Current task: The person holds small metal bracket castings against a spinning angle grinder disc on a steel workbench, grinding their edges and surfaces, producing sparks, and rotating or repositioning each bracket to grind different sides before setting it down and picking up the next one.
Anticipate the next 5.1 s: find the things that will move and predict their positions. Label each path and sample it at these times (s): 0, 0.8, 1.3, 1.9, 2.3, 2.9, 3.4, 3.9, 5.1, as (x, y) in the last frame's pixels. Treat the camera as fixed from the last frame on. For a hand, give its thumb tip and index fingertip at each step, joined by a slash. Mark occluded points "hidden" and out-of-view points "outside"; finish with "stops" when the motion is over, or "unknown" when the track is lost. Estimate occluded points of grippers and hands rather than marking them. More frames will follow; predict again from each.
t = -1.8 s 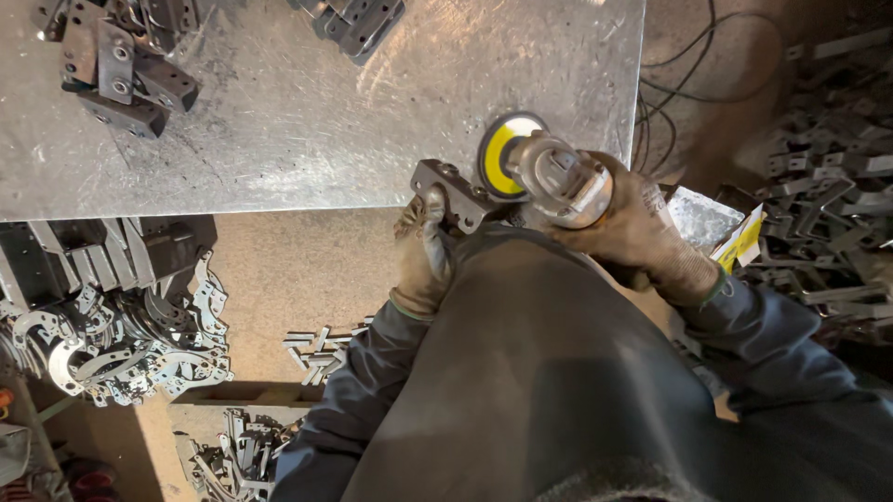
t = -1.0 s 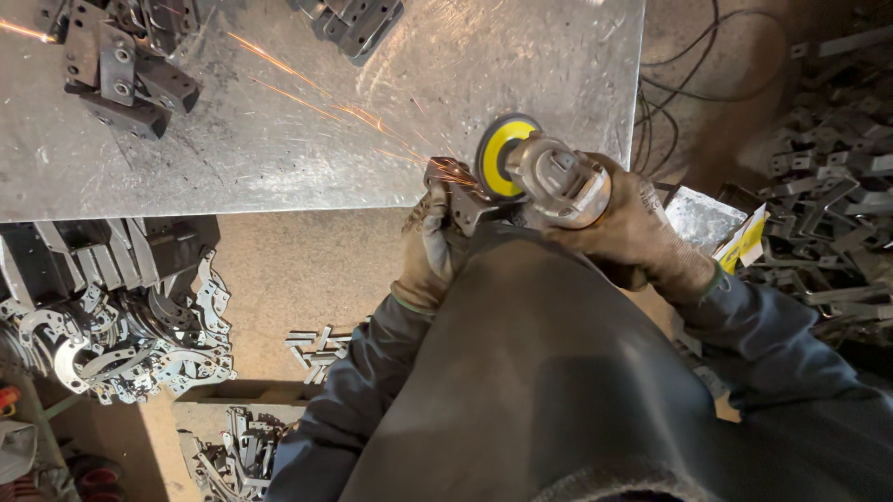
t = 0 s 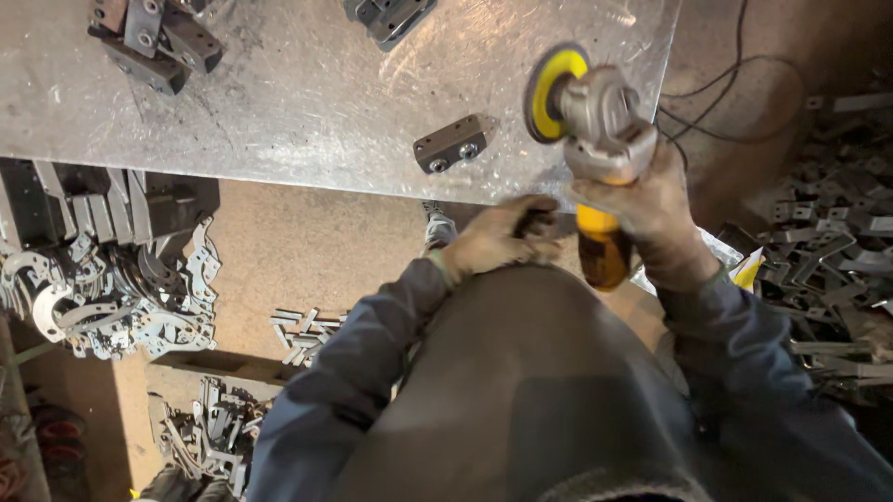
angle grinder with yellow disc: (606, 151) (557, 164) (479, 230) (462, 321) (460, 314) (443, 245) (399, 226) (407, 226) (396, 201)
metal angle bracket with two nuts: (449, 145) (449, 145) (449, 145) (444, 156) (415, 204) (439, 198) (430, 200) (436, 199) (446, 202)
left hand: (554, 251)/(555, 208) (541, 287)/(546, 241) (409, 243)/(414, 197) (376, 183)/(377, 183) (354, 224)/(352, 218) (374, 219)/(372, 207) (370, 220)/(366, 209) (373, 218)/(369, 210) (382, 223)/(380, 215)
right hand: (574, 188)/(590, 140) (516, 202)/(534, 160) (446, 246)/(469, 211) (430, 331)/(467, 295) (422, 324)/(458, 295) (411, 268)/(468, 230) (373, 258)/(425, 211) (377, 255)/(432, 210) (372, 239)/(413, 181)

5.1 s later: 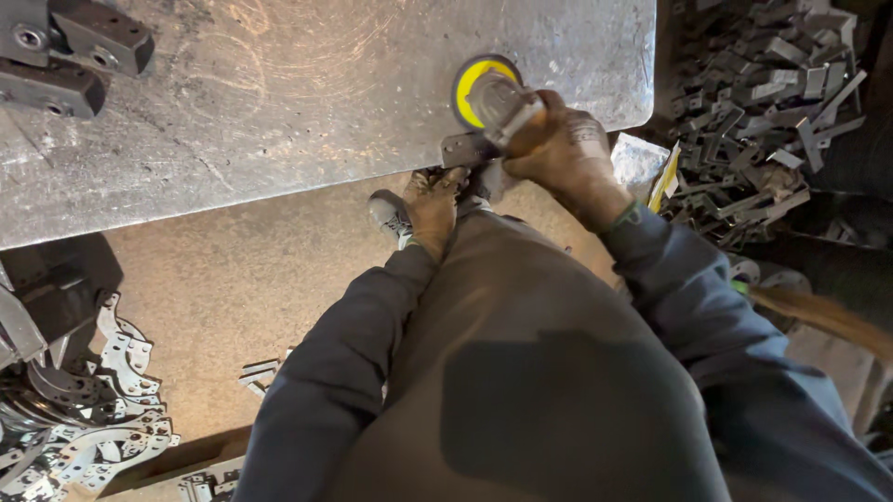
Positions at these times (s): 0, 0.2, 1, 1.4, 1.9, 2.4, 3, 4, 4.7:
angle grinder with yellow disc: (516, 119) (512, 132) (549, 110) (545, 99) (627, 90) (584, 109) (619, 120) (577, 116) (588, 108)
metal angle bracket with two nuts: (469, 148) (468, 153) (517, 145) (515, 137) (533, 124) (517, 132) (519, 134) (506, 140) (502, 143)
left hand: (461, 168)/(454, 161) (465, 166)/(457, 163) (511, 149)/(505, 129) (505, 141)/(503, 127) (509, 146)/(503, 137) (507, 151)/(498, 144) (497, 156)/(492, 144) (485, 160)/(476, 145) (477, 163)/(469, 151)
right hand: (501, 168)/(525, 93) (517, 183)/(531, 112) (566, 148)/(549, 77) (552, 150)/(551, 49) (625, 139)/(630, 71) (593, 156)/(588, 79) (620, 166)/(620, 93) (587, 167)/(586, 86) (589, 159)/(599, 82)

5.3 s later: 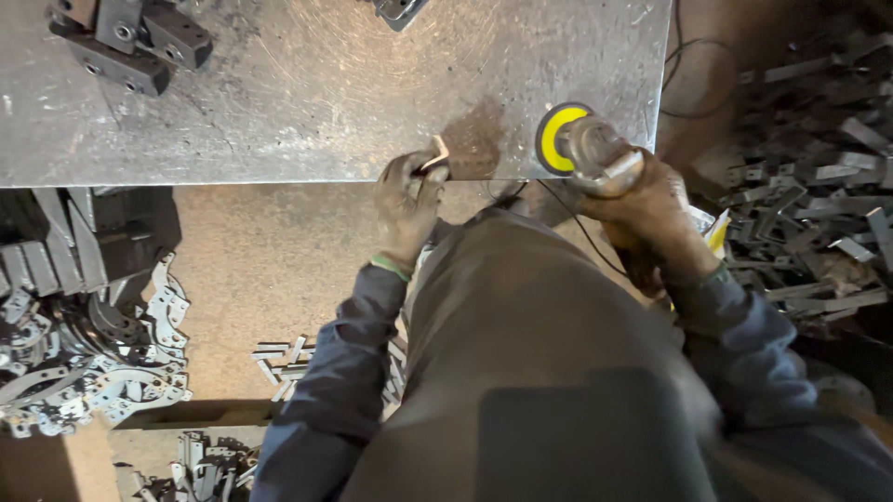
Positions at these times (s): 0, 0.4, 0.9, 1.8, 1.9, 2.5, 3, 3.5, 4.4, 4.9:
angle grinder with yellow disc: (608, 165) (617, 170) (615, 179) (574, 180) (566, 178) (534, 178) (532, 176) (546, 207) (600, 183) (577, 183)
metal angle bracket with two nuts: (433, 156) (445, 136) (428, 145) (458, 173) (456, 173) (455, 174) (452, 175) (457, 175) (438, 184) (466, 224)
left hand: (436, 173)/(421, 161) (448, 155)/(443, 129) (417, 171)/(410, 151) (436, 187)/(435, 182) (434, 185)/(434, 178) (435, 189)/(436, 182) (428, 190)/(431, 181) (431, 188)/(428, 185) (412, 179)/(427, 173) (444, 210)/(466, 221)
right hand: (581, 206)/(603, 162) (587, 209)/(612, 166) (584, 212)/(611, 172) (549, 220)/(580, 172) (542, 220)/(572, 167) (531, 227)/(557, 165) (531, 223)/(553, 157) (538, 250)/(557, 186) (572, 225)/(585, 183) (549, 231)/(571, 163)

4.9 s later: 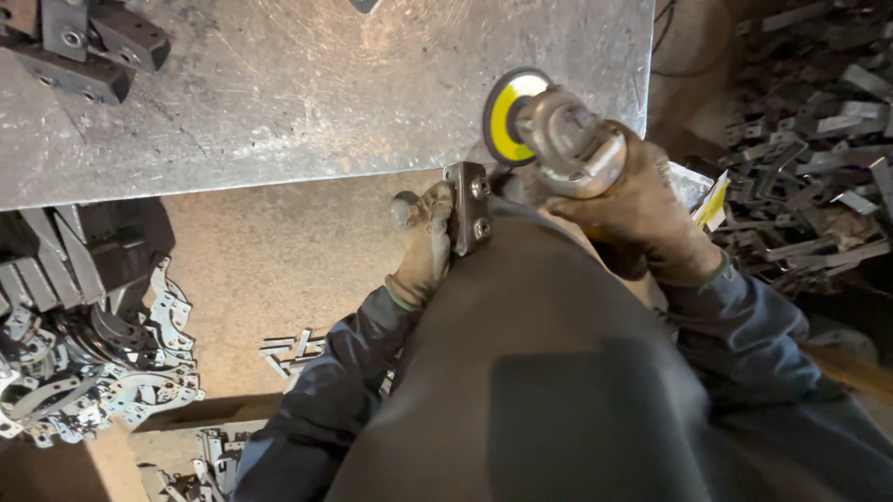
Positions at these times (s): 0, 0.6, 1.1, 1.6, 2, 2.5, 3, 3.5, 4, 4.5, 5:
angle grinder with yellow disc: (580, 156) (568, 168) (554, 163) (600, 164) (566, 166) (576, 164) (579, 166) (563, 170) (598, 155) stops
metal angle bracket with two nuts: (469, 206) (472, 203) (473, 207) (463, 196) (469, 189) (467, 188) (456, 175) (451, 184) (459, 173) (453, 187) (456, 197)
left hand: (445, 193)/(468, 203) (446, 188)/(457, 177) (450, 187)/(460, 187) (460, 200)/(466, 186) (471, 191)/(469, 172) (468, 194)/(462, 170) (464, 183)/(454, 162) (460, 199)/(455, 168) (458, 200)/(452, 151) (444, 189)/(449, 166) (441, 205)/(455, 185)
right hand: (555, 208)/(573, 136) (549, 213)/(568, 138) (543, 222)/(582, 133) (572, 211)/(578, 165) (549, 222)/(576, 134) (555, 213)/(583, 140) (558, 219)/(594, 132) (556, 229)/(571, 141) (577, 210)/(562, 142) (565, 213)/(556, 146) (573, 213)/(557, 150)

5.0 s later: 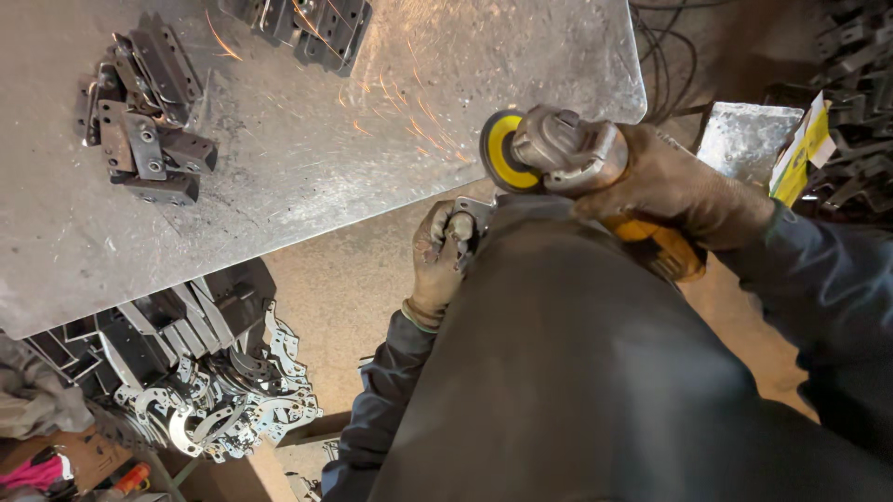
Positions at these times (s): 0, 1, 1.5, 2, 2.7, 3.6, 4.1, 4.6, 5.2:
angle grinder with yellow disc: (583, 158) (603, 171) (620, 152) (591, 170) (634, 146) (589, 171) (599, 166) (623, 168) (617, 162)
metal angle bracket with two nuts: (473, 219) (490, 218) (466, 187) (475, 194) (433, 156) (473, 188) (482, 194) (490, 195) (478, 195)
left hand: (461, 229)/(469, 208) (475, 233)/(477, 214) (451, 211)/(452, 189) (467, 207)/(462, 188) (399, 153)/(414, 163) (477, 202)/(473, 173) (486, 216)/(479, 199) (485, 219)/(476, 210) (460, 233)/(457, 206)
right hand: (571, 220)/(548, 160) (601, 229)/(578, 162) (603, 205)/(585, 151) (586, 231)/(562, 163) (614, 200)/(601, 157) (586, 229)/(575, 150) (589, 227)/(566, 167) (603, 224)/(581, 165) (596, 211)/(582, 164)

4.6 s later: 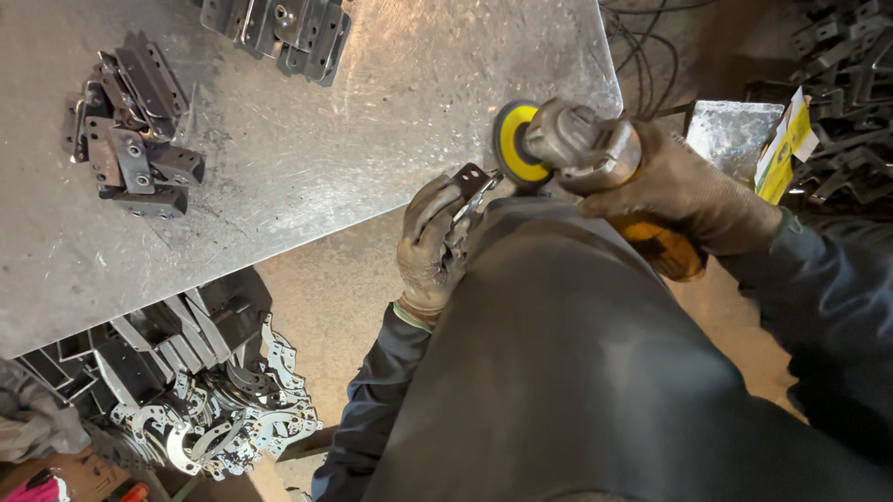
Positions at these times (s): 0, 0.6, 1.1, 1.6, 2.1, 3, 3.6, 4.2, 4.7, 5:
angle grinder with yellow disc: (597, 156) (592, 151) (622, 158) (613, 154) (579, 160) (600, 164) (595, 166) (580, 159) (612, 141) (615, 142)
metal angle bracket with two nuts: (470, 190) (458, 190) (416, 162) (445, 159) (474, 194) (481, 212) (471, 214) (460, 203) (435, 147) (436, 143)
left hand: (466, 214)/(457, 205) (441, 228)/(438, 202) (407, 200)/(398, 182) (445, 170)/(436, 155) (485, 202)/(472, 182) (467, 215)/(476, 210) (450, 205)/(456, 198) (428, 195)/(447, 184) (423, 159)/(407, 148) (423, 154)/(414, 147)
right hand: (579, 212)/(557, 156) (574, 201)/(559, 155) (603, 202)/(595, 160) (592, 208)/(587, 155) (564, 217)/(567, 138) (583, 225)/(564, 170) (584, 222)/(563, 168) (576, 211)/(550, 178) (599, 196)/(578, 154) (597, 197)/(583, 147)

